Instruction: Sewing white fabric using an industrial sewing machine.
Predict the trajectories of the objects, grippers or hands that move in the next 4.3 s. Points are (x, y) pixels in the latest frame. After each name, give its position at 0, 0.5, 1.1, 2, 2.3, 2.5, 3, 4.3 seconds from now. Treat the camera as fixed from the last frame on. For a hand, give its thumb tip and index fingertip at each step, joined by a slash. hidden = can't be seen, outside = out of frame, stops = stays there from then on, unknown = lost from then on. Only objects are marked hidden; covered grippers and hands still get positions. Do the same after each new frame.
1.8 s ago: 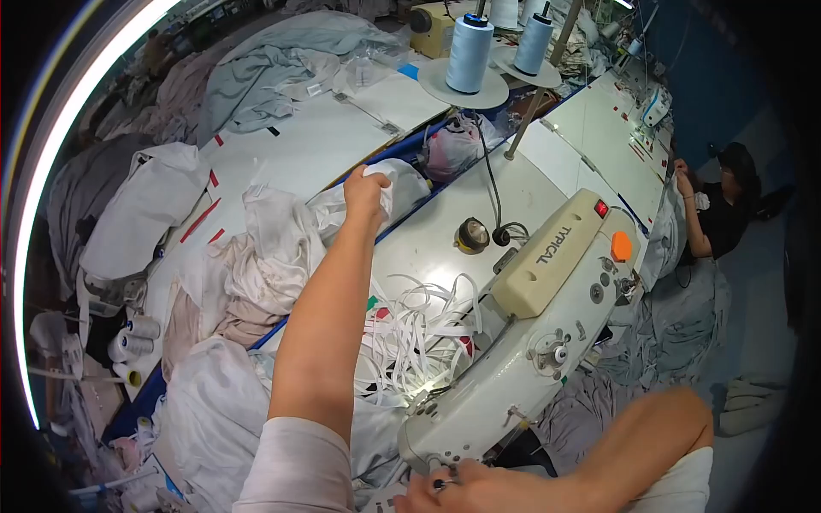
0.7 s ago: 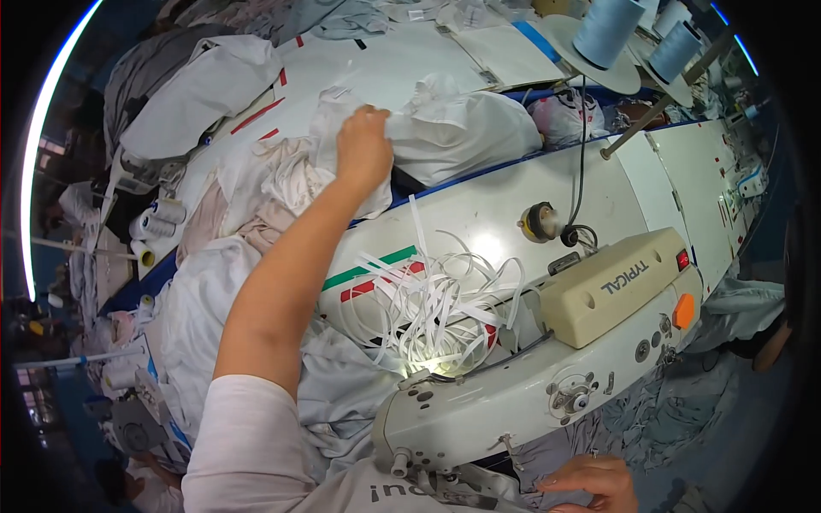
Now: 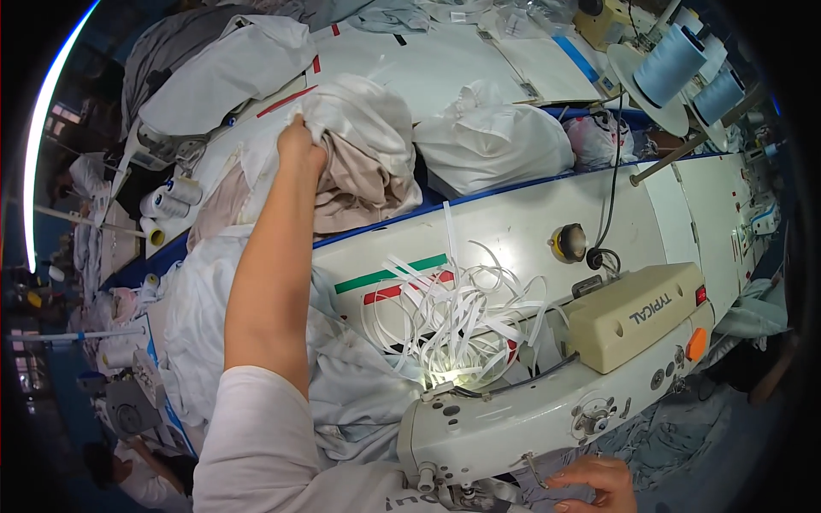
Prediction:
beige and cream fabric: (340, 160) (302, 147) (306, 167) stops
left hand: (297, 113)/(308, 107) (251, 61)/(244, 59) (445, 285)/(442, 244) (452, 158)/(452, 150) (436, 197)/(437, 191) (406, 233)/(411, 207) (308, 384)/(313, 363) (387, 442)/(390, 442)
right hand: (566, 510)/(558, 478) (559, 503)/(554, 473) outside/(531, 500) (512, 487)/(510, 476) (514, 468)/(513, 452) (516, 466)/(517, 448) (492, 479)/(488, 476) (506, 406)/(505, 402)

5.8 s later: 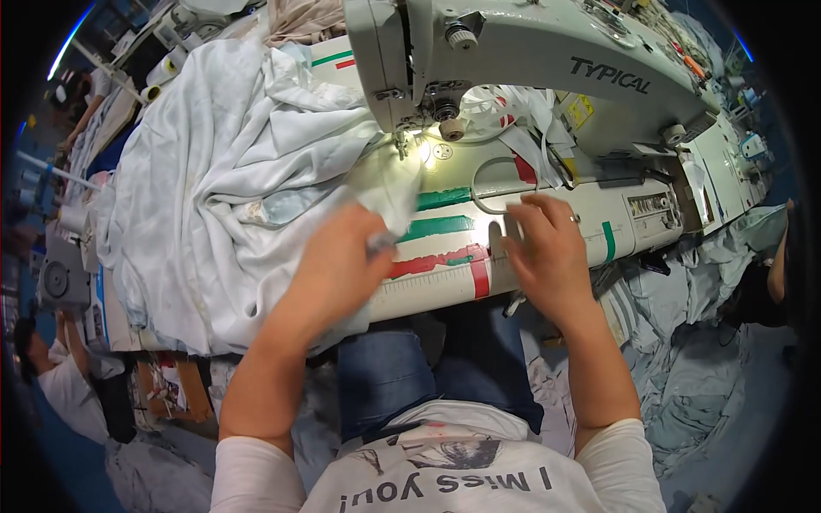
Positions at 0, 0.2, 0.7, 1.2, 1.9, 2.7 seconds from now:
single white ribbon: (477, 186) (480, 185) (441, 217) (426, 157) hidden hidden
left hand: (390, 252)/(377, 238) (425, 367)/(441, 340) (402, 230)/(415, 217) (384, 177)/(387, 170) (369, 190)/(379, 180) (375, 180)/(384, 166)
right hand: (517, 236)/(518, 219) (509, 218)/(510, 209) (492, 229)/(482, 217) (497, 175)/(489, 160) (498, 191)/(486, 161) (498, 195)/(487, 185)

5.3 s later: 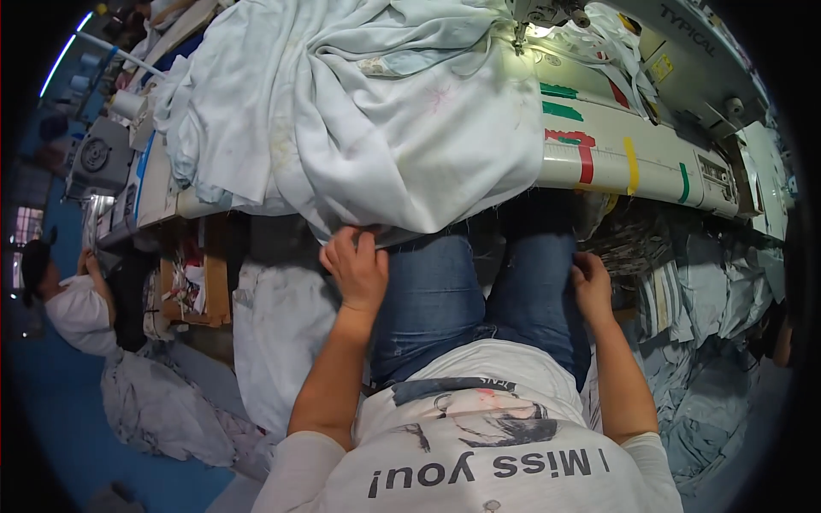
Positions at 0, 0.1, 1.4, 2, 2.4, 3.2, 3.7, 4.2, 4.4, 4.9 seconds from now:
large white floral fabric: (353, 115) (356, 106) (404, 102) (415, 89) (415, 73) (384, 51) (325, 52) (335, 47) (340, 41) (282, 83)
left hand: (375, 248)/(366, 232) (366, 248)/(363, 236) (491, 296)/(525, 264) (490, 50)/(498, 33) (484, 21)/(487, 10) (408, 5)/outside (370, 131)/(365, 109) (375, 140)/(374, 125) (348, 125)/(353, 112) (116, 430)/(95, 428)
right hand: (575, 277)/(577, 265) (568, 274)/(571, 258) (528, 371)/(518, 362) (534, 314)/(523, 308) (528, 242)/(524, 234) (534, 152)/(528, 136) (569, 63)/(567, 57) (607, 64)/(602, 58) (613, 64)/(607, 61) (501, 104)/(491, 53)

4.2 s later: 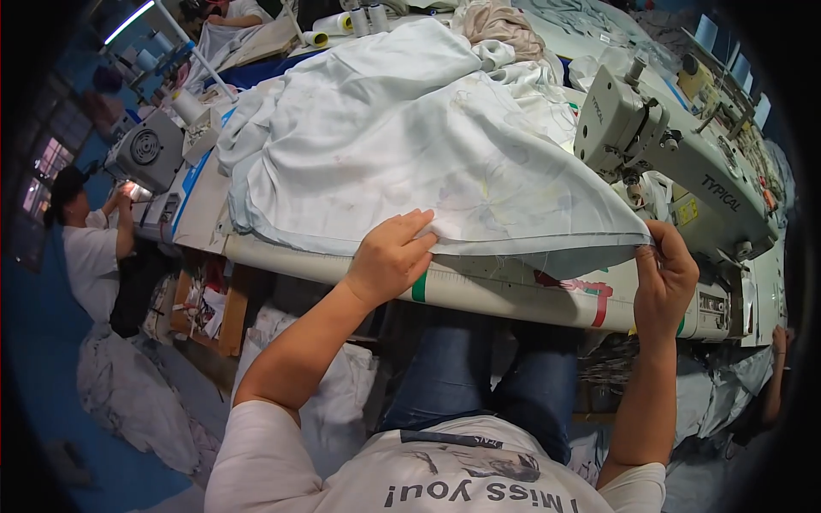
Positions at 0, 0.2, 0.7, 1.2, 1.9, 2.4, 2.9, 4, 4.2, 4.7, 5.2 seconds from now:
large white floral fabric: (410, 154) (418, 148) (383, 219) (407, 357) (556, 375) (451, 264) (465, 242) (485, 176) (478, 171) (464, 168) (421, 206)
left hand: (427, 254)/(430, 241) (406, 232)/(413, 221) (158, 470)/(137, 466) (153, 456)/(150, 450) (395, 340)/(391, 302) (447, 486)/(476, 473) (465, 202)/(451, 170) (464, 96)/(457, 82) (459, 84)/(452, 74) (443, 94)/(437, 67) (399, 361)/(393, 349)
right hand: (638, 238)/(635, 232) (642, 238)/(638, 233) (549, 281)/(556, 242) (562, 358)/(571, 333) (646, 462)/(628, 460) (504, 465)/(498, 456) (515, 451)/(508, 444) (556, 337)/(548, 319) (558, 307)/(549, 290) (546, 311)/(541, 302) (539, 339)/(526, 324)

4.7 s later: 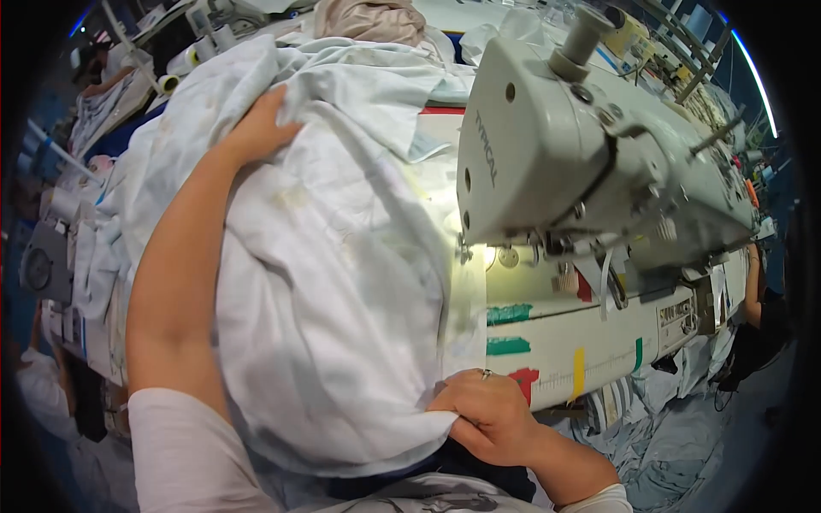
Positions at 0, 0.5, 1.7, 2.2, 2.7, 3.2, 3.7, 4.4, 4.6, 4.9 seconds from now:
large white floral fabric: (308, 244) (246, 345) (217, 300) (226, 247) outside (209, 424) outside (295, 339) (304, 316) (311, 287)
left hand: (290, 124)/(280, 89) (303, 473)/(287, 476) (242, 381)/(245, 370) unknown
right hand: (444, 418)/(435, 413) (438, 456)/(412, 454) (487, 430)/(479, 426) (423, 375)/(436, 327) (138, 381)/(108, 381) (370, 504)/(356, 481) outside outside (442, 506)/(430, 499) (447, 486)/(432, 477)

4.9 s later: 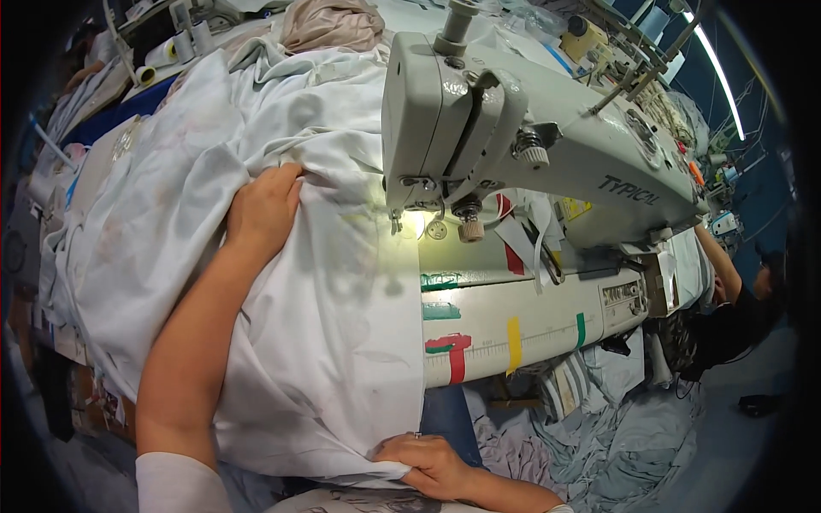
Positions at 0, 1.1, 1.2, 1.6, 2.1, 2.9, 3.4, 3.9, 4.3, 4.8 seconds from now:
large white floral fabric: (257, 263) (280, 207) (273, 210) (255, 293) (203, 348) (196, 359) (168, 371) (176, 502) (182, 422) (208, 481)
left hand: (299, 183)/(298, 173) (309, 80)/(308, 81) (297, 75)/(299, 73) (275, 230)/(285, 195) (264, 446)/(244, 441) (191, 425)/(187, 425) (91, 406)/(90, 390) unknown
right hand: (395, 467)/(378, 456) (386, 324)/(377, 315) (382, 332)/(375, 324) (378, 409)/(356, 399) (361, 434)/(355, 434) (361, 462)/(360, 467) (345, 432)/(328, 427) (148, 469)/(112, 433) (311, 490)/(301, 469) outside

